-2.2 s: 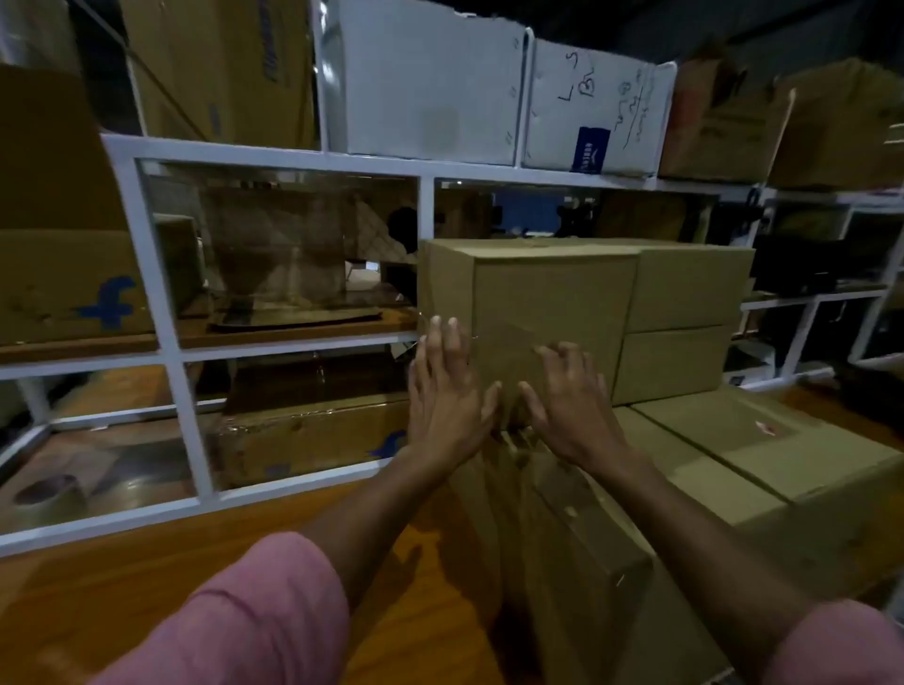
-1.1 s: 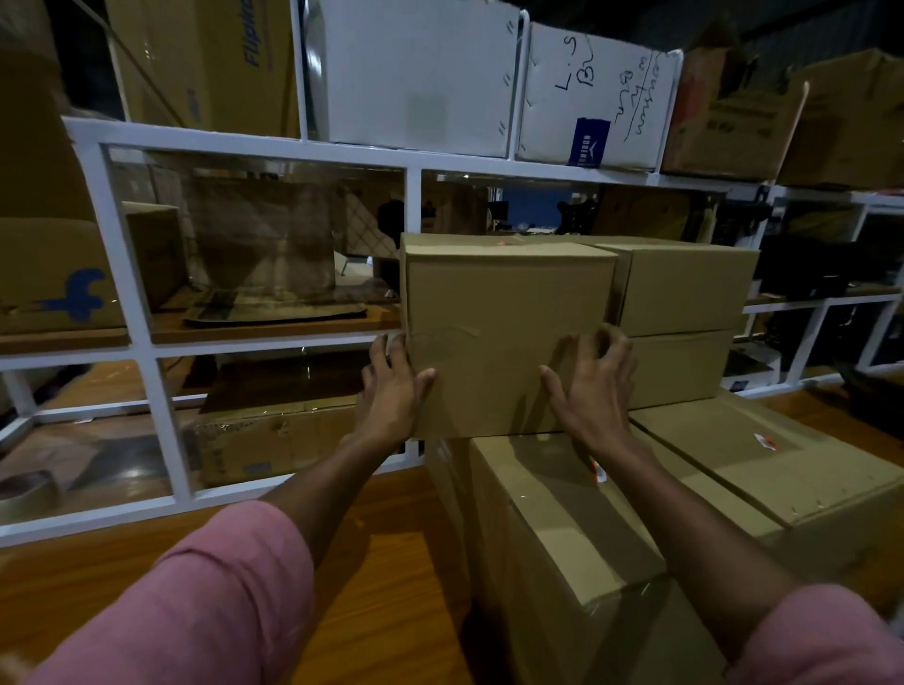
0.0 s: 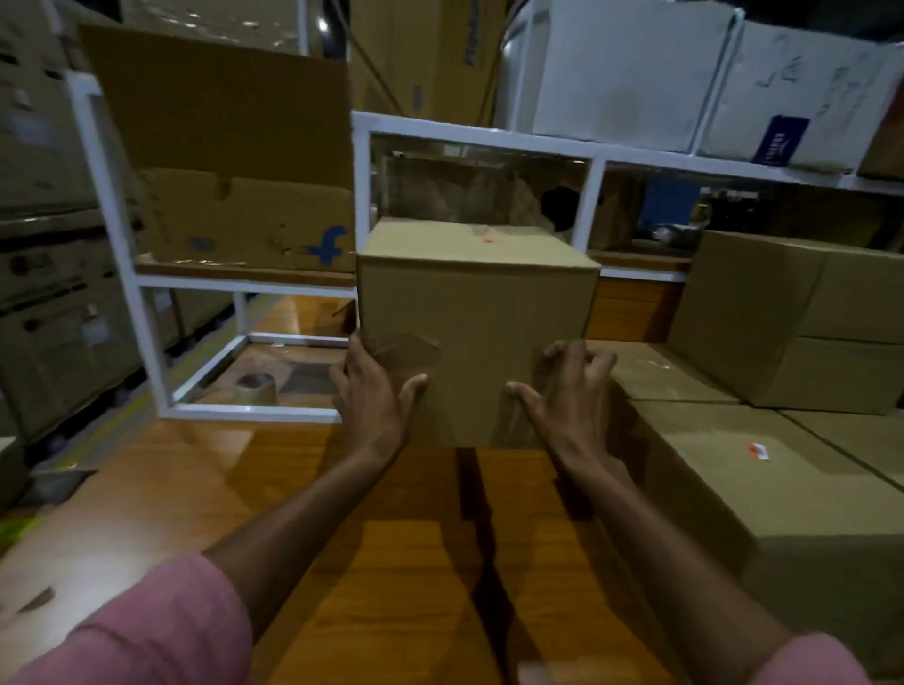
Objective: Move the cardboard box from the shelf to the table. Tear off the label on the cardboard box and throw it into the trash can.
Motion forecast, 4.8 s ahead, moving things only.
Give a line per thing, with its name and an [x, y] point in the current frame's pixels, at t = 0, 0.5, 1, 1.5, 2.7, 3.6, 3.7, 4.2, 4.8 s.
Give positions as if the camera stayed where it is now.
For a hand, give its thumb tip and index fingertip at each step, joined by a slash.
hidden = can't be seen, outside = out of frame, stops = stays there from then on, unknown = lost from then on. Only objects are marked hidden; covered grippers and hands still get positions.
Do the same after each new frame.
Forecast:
brown cardboard box: [475, 336] [370, 479] [347, 491] [350, 484] stops
small orange and white label: [489, 239] [367, 397] [346, 428] [353, 426] [360, 422] [424, 462] [463, 507] outside outside
left hand: [423, 373]/[354, 329] [290, 539]/[230, 495] [273, 522]/[194, 468] [294, 483]/[288, 455] [332, 425]/[330, 416] [374, 473]/[384, 438] [429, 522]/[436, 468] outside outside
right hand: [512, 385]/[552, 352] [392, 550]/[432, 517] [390, 493]/[425, 480] [363, 442]/[371, 429] [359, 406]/[357, 409] [443, 451]/[439, 447] [483, 496]/[479, 497] outside outside

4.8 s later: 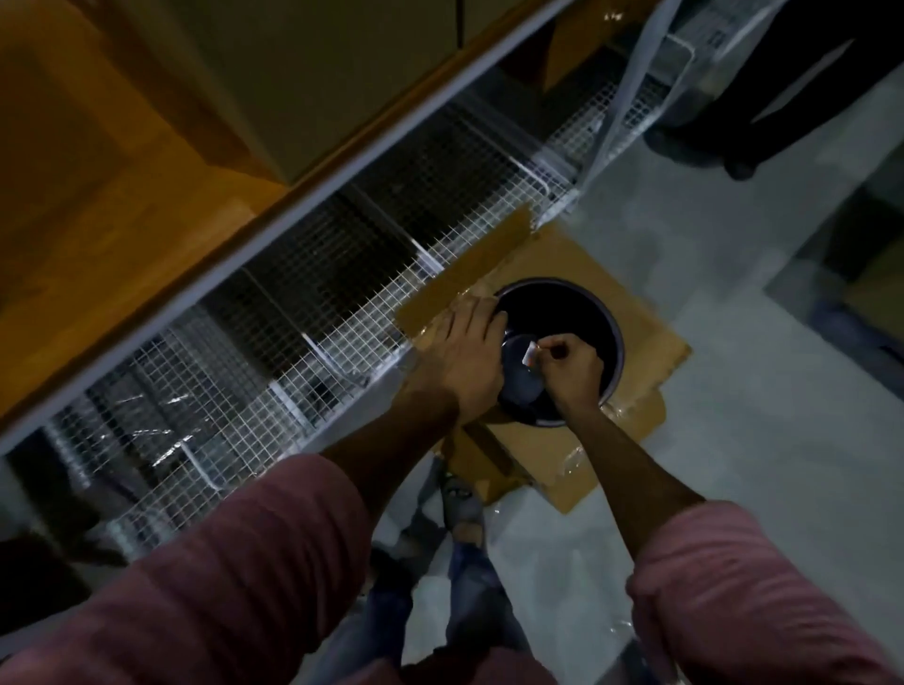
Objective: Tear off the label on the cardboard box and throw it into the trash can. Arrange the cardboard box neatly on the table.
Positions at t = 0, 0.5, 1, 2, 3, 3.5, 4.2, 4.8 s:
left hand: [503, 360]/[499, 306] [501, 381]/[497, 333] [503, 384]/[500, 337] [263, 344]/[207, 285] outside outside outside outside
right hand: [542, 351]/[539, 350] [547, 364]/[544, 364] [554, 370]/[549, 367] [269, 338]/[260, 303] outside outside outside outside

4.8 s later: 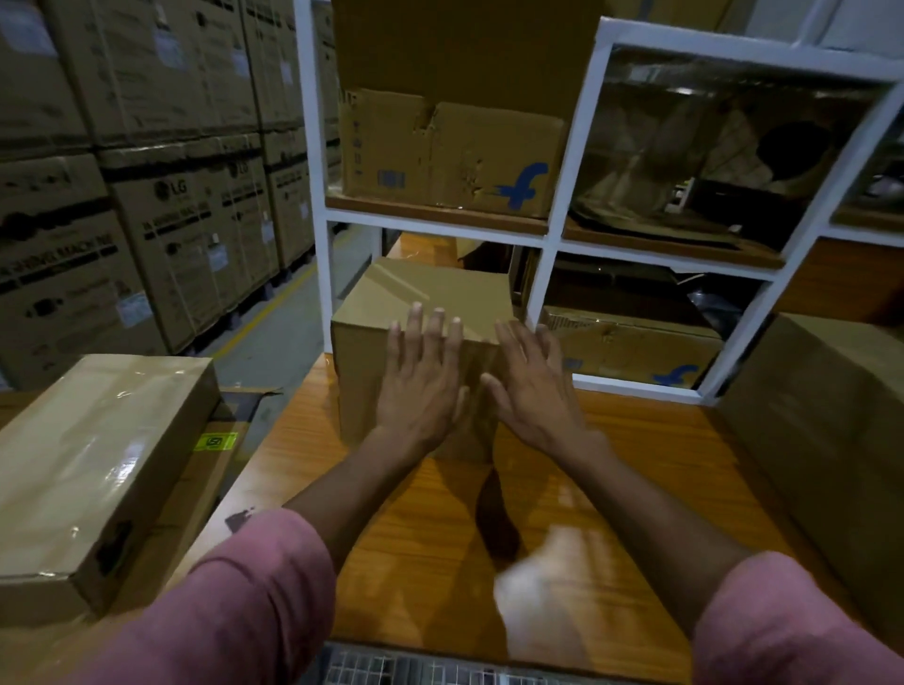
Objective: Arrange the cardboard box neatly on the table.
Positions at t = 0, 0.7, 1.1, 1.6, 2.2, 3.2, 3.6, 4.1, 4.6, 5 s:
brown cardboard box: outside outside outside outside [847, 544] [708, 548] stops
small orange and white label: outside outside outside outside outside [675, 434] stops
left hand: [467, 383]/[451, 317] [894, 524]/[901, 437] outside outside outside/[896, 489] [660, 467]/[636, 449] [671, 461]/[651, 426] [663, 455]/[638, 420] stops
right hand: [484, 375]/[500, 322] outside/[899, 457] outside outside outside [719, 449]/[680, 423] [709, 462]/[670, 440] [696, 417]/[659, 398] [691, 424]/[664, 411] [688, 426]/[662, 410]

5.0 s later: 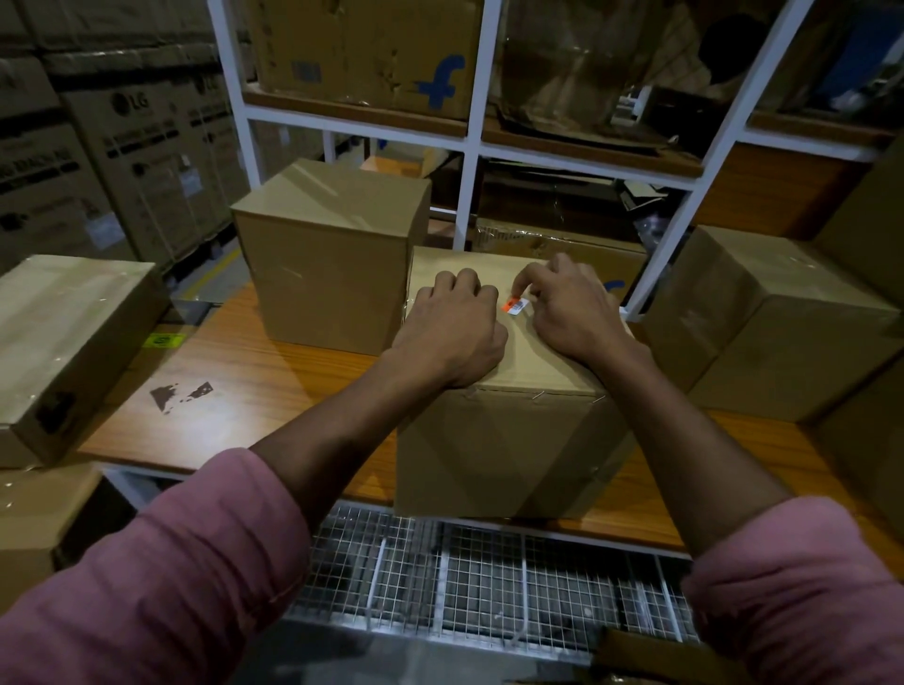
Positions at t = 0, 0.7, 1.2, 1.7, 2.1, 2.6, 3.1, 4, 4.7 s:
small orange and white label: [516, 305] [512, 304] [520, 296] [604, 302] [848, 499] outside outside outside hidden
left hand: [496, 318]/[487, 294] [495, 317]/[488, 294] [494, 317]/[487, 295] [563, 320]/[562, 285] [804, 508]/[824, 448] outside outside outside [760, 605]/[751, 550]
right hand: [535, 300]/[515, 286] [519, 292]/[511, 292] [533, 275]/[528, 275] [622, 301]/[622, 288] [856, 501]/[872, 491] outside outside outside [745, 590]/[745, 571]

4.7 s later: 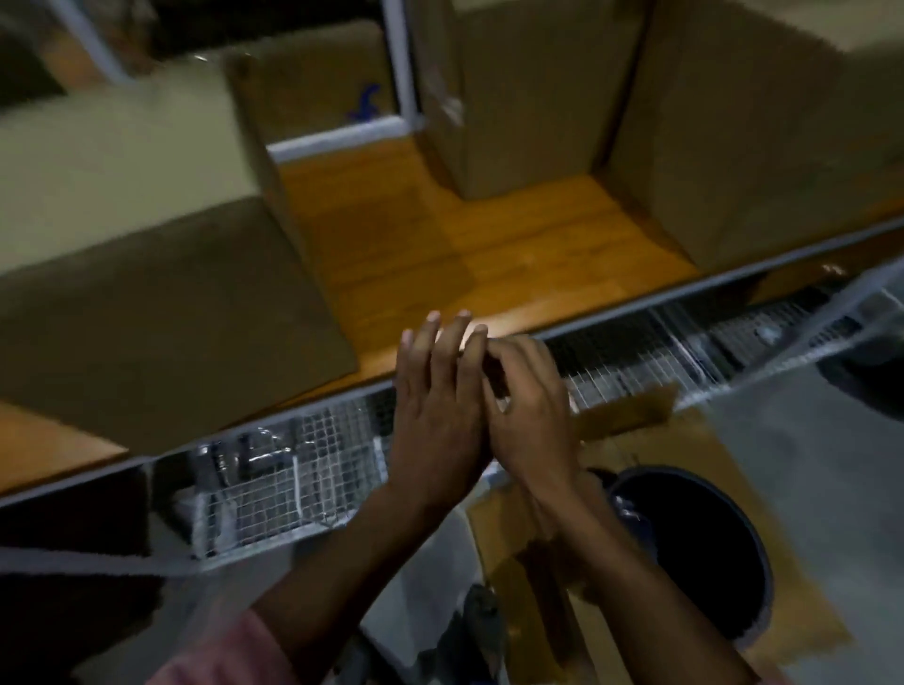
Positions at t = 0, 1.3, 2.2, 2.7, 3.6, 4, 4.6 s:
brown cardboard box: [155, 261] [155, 261] [155, 261] [155, 261] [155, 261] [155, 261] [161, 204]
left hand: [488, 375]/[469, 328] outside outside outside outside outside [13, 181]/[21, 149]
right hand: [478, 367]/[479, 348] [30, 173]/[46, 164] [4, 182]/[50, 191] [26, 178]/[61, 182] outside/[69, 187] outside/[71, 195] [103, 206]/[102, 109]

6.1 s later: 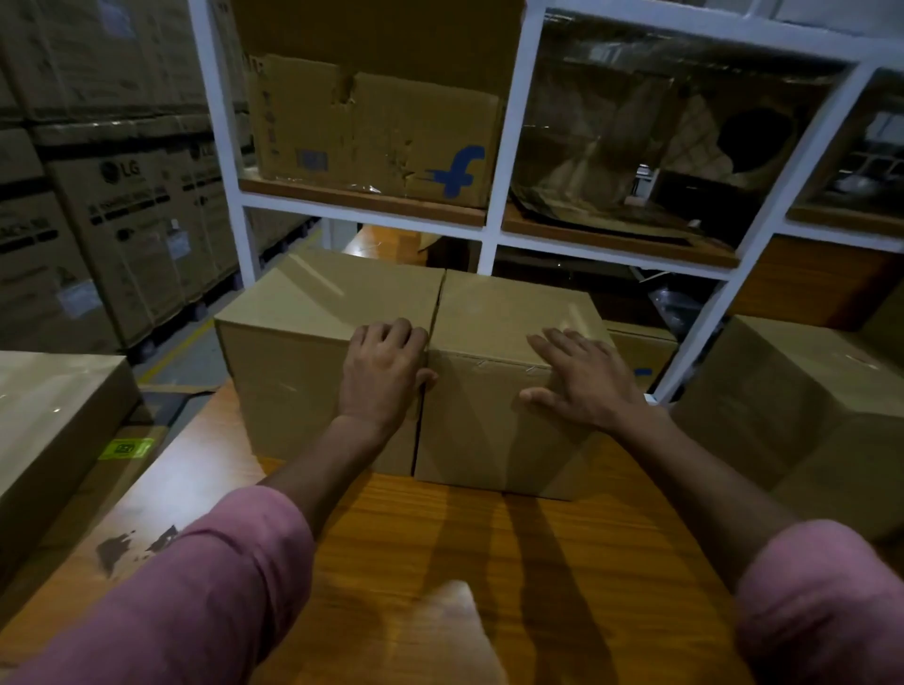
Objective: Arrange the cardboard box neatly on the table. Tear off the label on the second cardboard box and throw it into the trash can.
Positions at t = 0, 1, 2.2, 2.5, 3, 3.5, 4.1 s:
brown cardboard box: [511, 381] [484, 381] stops
brown cardboard box: [798, 417] [798, 417] [798, 417] [809, 437] [794, 446] [793, 446] [775, 450]
left hand: [428, 381]/[411, 349] [830, 504]/[814, 441] [836, 431]/[859, 392] [829, 436]/[851, 403] [859, 451]/[861, 403] [889, 450]/[872, 404] [869, 473]/[863, 406]
right hand: [520, 387]/[532, 330] [841, 478]/[835, 448] [885, 431]/[871, 399] [885, 434]/[871, 404] outside outside outside

